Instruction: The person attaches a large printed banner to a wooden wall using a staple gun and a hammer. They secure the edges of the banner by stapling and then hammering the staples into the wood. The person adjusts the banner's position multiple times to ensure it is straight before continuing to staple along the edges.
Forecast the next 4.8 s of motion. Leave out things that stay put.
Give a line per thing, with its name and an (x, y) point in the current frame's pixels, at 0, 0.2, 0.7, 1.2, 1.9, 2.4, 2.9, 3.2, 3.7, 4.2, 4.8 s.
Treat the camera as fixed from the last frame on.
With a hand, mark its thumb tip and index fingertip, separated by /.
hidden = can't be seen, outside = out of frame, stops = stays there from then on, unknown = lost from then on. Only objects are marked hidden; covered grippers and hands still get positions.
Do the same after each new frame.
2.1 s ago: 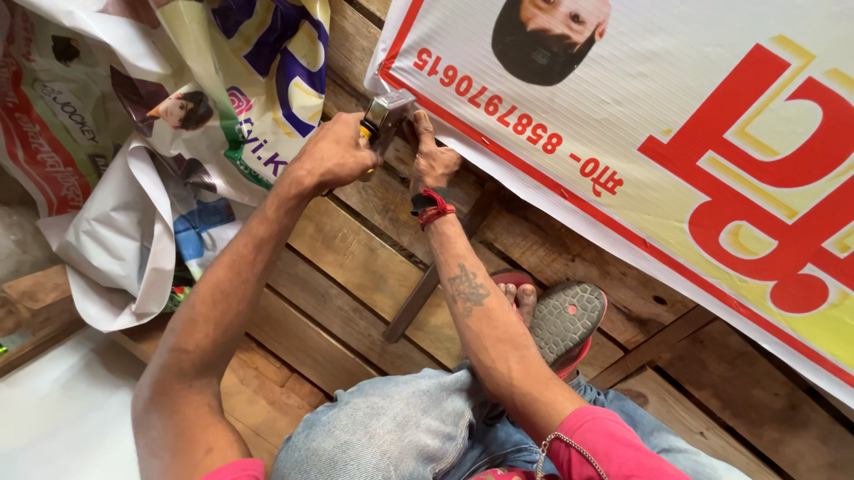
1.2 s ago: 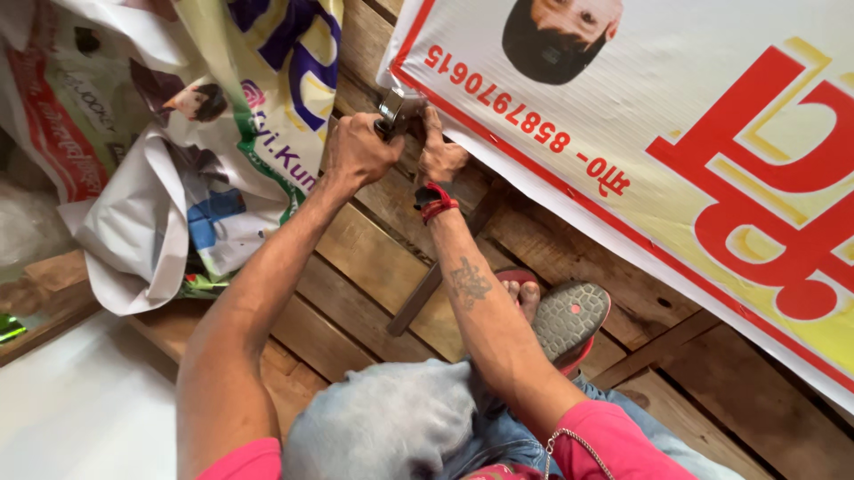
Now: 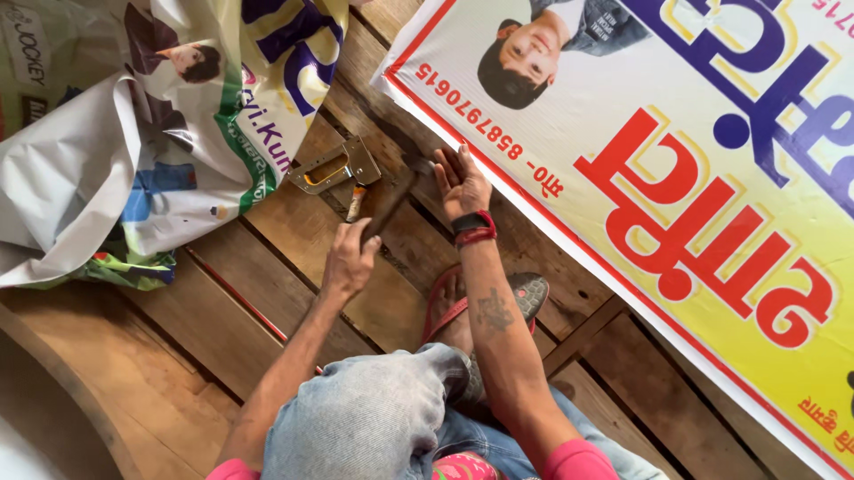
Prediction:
large printed banner on a frame: (694, 133) (690, 122) (664, 130) (661, 141) (675, 177) (679, 204) (678, 207) (661, 215) (639, 199) (620, 188) (607, 160)
hammer with wooden handle: (374, 227) (358, 202) (372, 139) (383, 131) (458, 178) (503, 237) (521, 247) (590, 285) (599, 295) (661, 337) (690, 372)
left hand: (376, 237)/(368, 219) (361, 208)/(364, 210) (377, 189)/(357, 166) (380, 180)/(364, 156) (416, 218)/(409, 198) (448, 247)/(452, 230) (453, 247)/(452, 233) (494, 269)/(493, 256) (482, 266)/(487, 255) (527, 287)/(531, 273) (514, 290)/(521, 274)
right hand: (467, 147)/(459, 148) (449, 133)/(441, 135) (425, 125)/(423, 129) (429, 131)/(432, 132) (485, 187)/(488, 191) (545, 226)/(538, 231) (577, 244)/(566, 266) (583, 259)/(574, 260) (648, 321)/(640, 317) (653, 317)/(640, 322) (698, 363)/(689, 365)

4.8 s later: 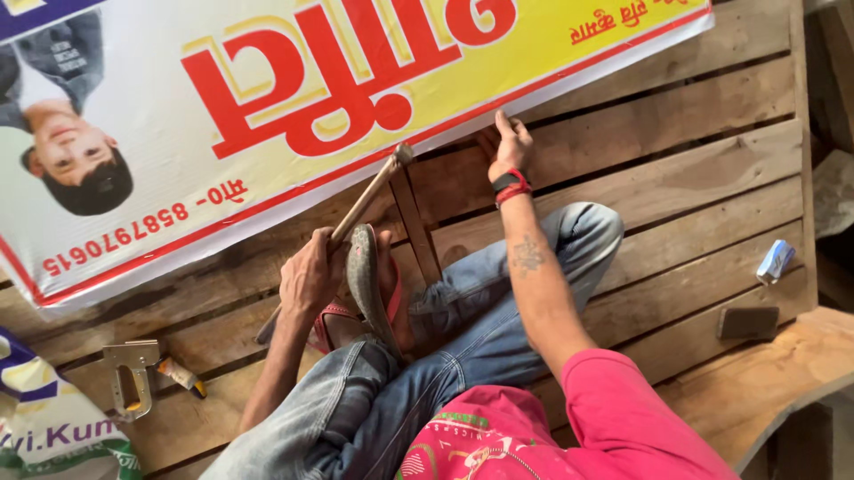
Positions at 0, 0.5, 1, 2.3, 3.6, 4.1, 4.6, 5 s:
large printed banner on a frame: (280, 80) (316, 10) outside (425, 43) (286, 130) (224, 100) (244, 49) (266, 2)
hammer with wooden handle: (347, 224) (254, 329) (193, 333) stops
left hand: (342, 250)/(331, 236) (280, 351)/(259, 350) (240, 343)/(219, 348) (322, 277)/(351, 279) (187, 340)/(231, 293) (232, 334)/(269, 284) (354, 208)/(375, 190) (419, 143)/(443, 142)
right hand: (501, 102)/(503, 110) (432, 139)/(428, 141) (366, 145)/(361, 148) (616, 227)/(592, 185) (657, 195)/(602, 145) (659, 58)/(589, 39) (702, 47)/(719, 34) (486, 135)/(461, 131)

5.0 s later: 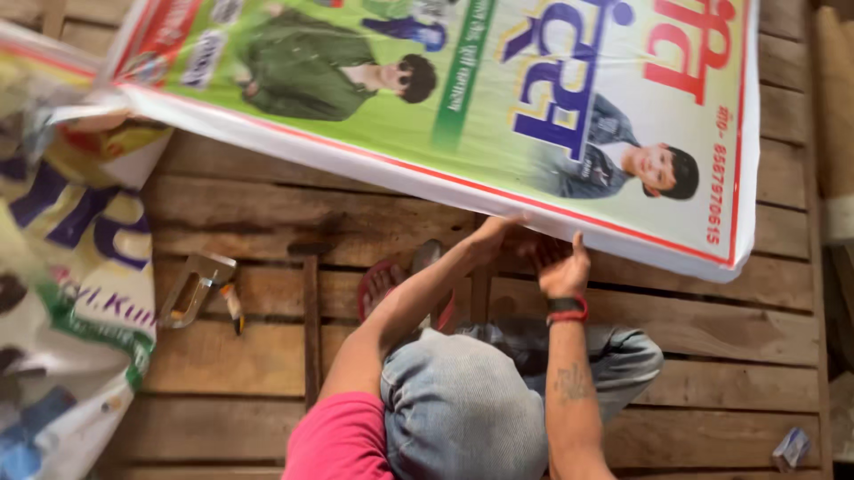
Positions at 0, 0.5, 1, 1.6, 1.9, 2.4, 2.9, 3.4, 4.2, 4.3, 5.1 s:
large printed banner on a frame: (467, 73) (465, 84) (465, 72) (460, 84) (461, 80) (450, 108) (450, 114) stops
left hand: (536, 204)/(550, 214) (357, 183)/(350, 187) (367, 167)/(359, 164) (357, 165)/(354, 173) (359, 161)/(355, 169) (404, 188)/(401, 192) (416, 186)/(403, 207) (416, 173)/(416, 176) (415, 188)/(412, 188) (416, 190)/(413, 192) (411, 200)/(408, 200)
right hand: (581, 226)/(556, 220) (543, 217)/(541, 222) (543, 214)/(542, 222) (542, 221)/(546, 232) (542, 218)/(547, 229) (538, 226)/(541, 236) (471, 205)/(469, 218) (439, 187)/(456, 205) (429, 194)/(432, 212) stops

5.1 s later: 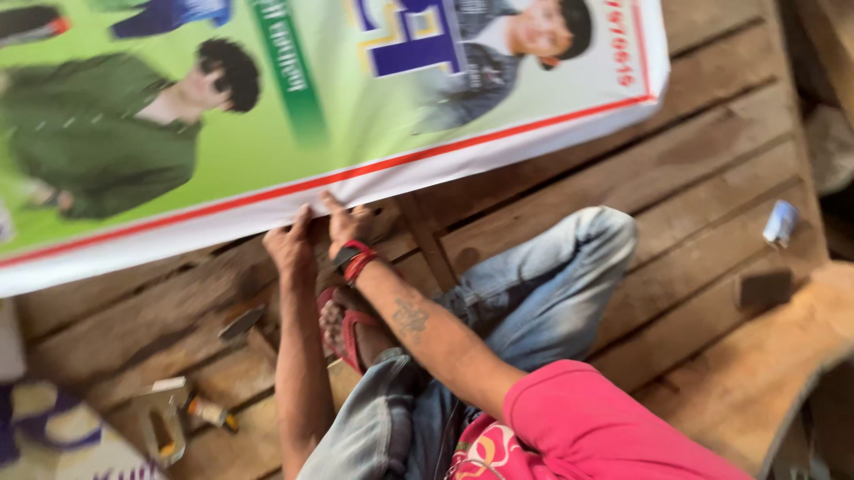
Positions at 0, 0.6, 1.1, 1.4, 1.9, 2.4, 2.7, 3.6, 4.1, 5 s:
large printed banner on a frame: (287, 73) (286, 77) (291, 76) (290, 79) (295, 89) (292, 67) (281, 67) (253, 28) (252, 21) (256, 45)
left hand: (307, 197)/(305, 197) (306, 195)/(308, 196) (306, 195)/(305, 193) (303, 193)/(307, 191) (302, 182)/(302, 203) (296, 192)/(295, 194) (293, 186)/(293, 187) (296, 181)/(298, 187) (296, 183)/(293, 181) (295, 187)/(296, 201)
right hand: (319, 178)/(337, 196) (325, 176)/(343, 193) (341, 173)/(352, 178) (342, 171)/(351, 184) (337, 168)/(358, 185) (503, 132)/(518, 145) (592, 96)/(589, 108) (604, 98)/(598, 111) (604, 99)/(599, 108) (580, 103)/(572, 114)

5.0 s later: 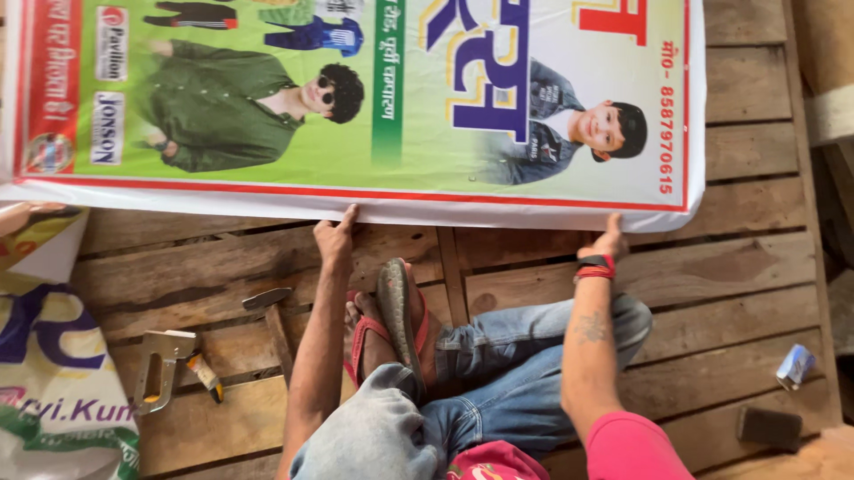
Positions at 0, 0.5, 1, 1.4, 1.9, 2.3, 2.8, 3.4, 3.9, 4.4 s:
large printed banner on a frame: (367, 80) (382, 77) (377, 90) (395, 72) (422, 57) (488, 57) (532, 87) (522, 105) (505, 144) (496, 164)
left hand: (355, 199)/(351, 212) (336, 201)/(338, 207) (298, 189)/(300, 192) (287, 178)/(294, 176) (209, 171)/(223, 163) (364, 245)/(368, 239) (261, 240)/(303, 223) (277, 168)/(309, 161) (269, 200)/(299, 187) (250, 251)/(288, 226)
right hand: (622, 202)/(613, 210) (612, 206)/(602, 209) (512, 204)/(510, 212) (506, 189)/(499, 192) (575, 169)/(567, 169) (569, 208)/(557, 205) (689, 224)/(672, 188) (642, 227)/(631, 200) (642, 242)/(628, 218) (657, 250)/(641, 230)

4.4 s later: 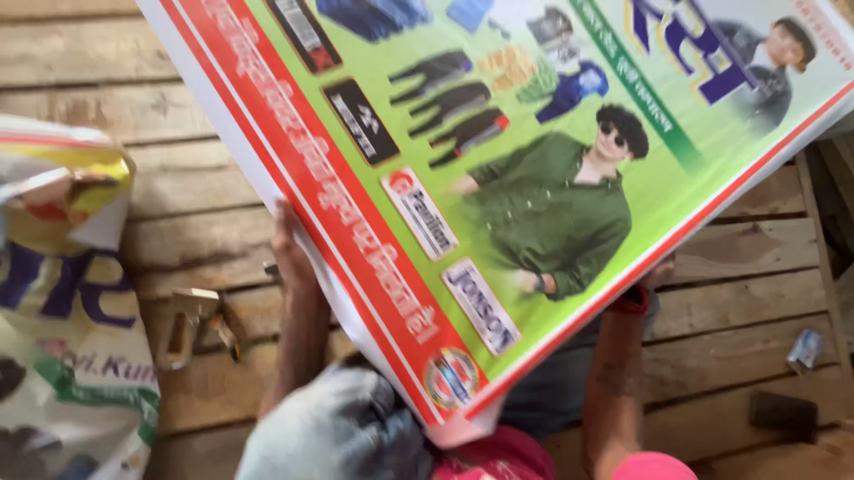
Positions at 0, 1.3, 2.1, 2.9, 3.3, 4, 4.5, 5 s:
large printed banner on a frame: (500, 133) (400, 143) (308, 46) (299, 72) (299, 62) (310, 69) (318, 77) (328, 79)
left hand: (277, 205)/(311, 189) (325, 330)/(343, 303) (446, 189)/(460, 181) (291, 171)/(307, 180) (335, 149)/(345, 159) (352, 165)/(364, 188) (372, 174)/(377, 187) (372, 188)/(381, 192)
right hand: (654, 220)/(639, 204) (627, 142)/(612, 142) (625, 36)/(621, 51) (448, 152)/(451, 167) (452, 149)/(469, 179) (387, 158)/(389, 172) (392, 168)/(390, 174) (400, 164)/(402, 180)

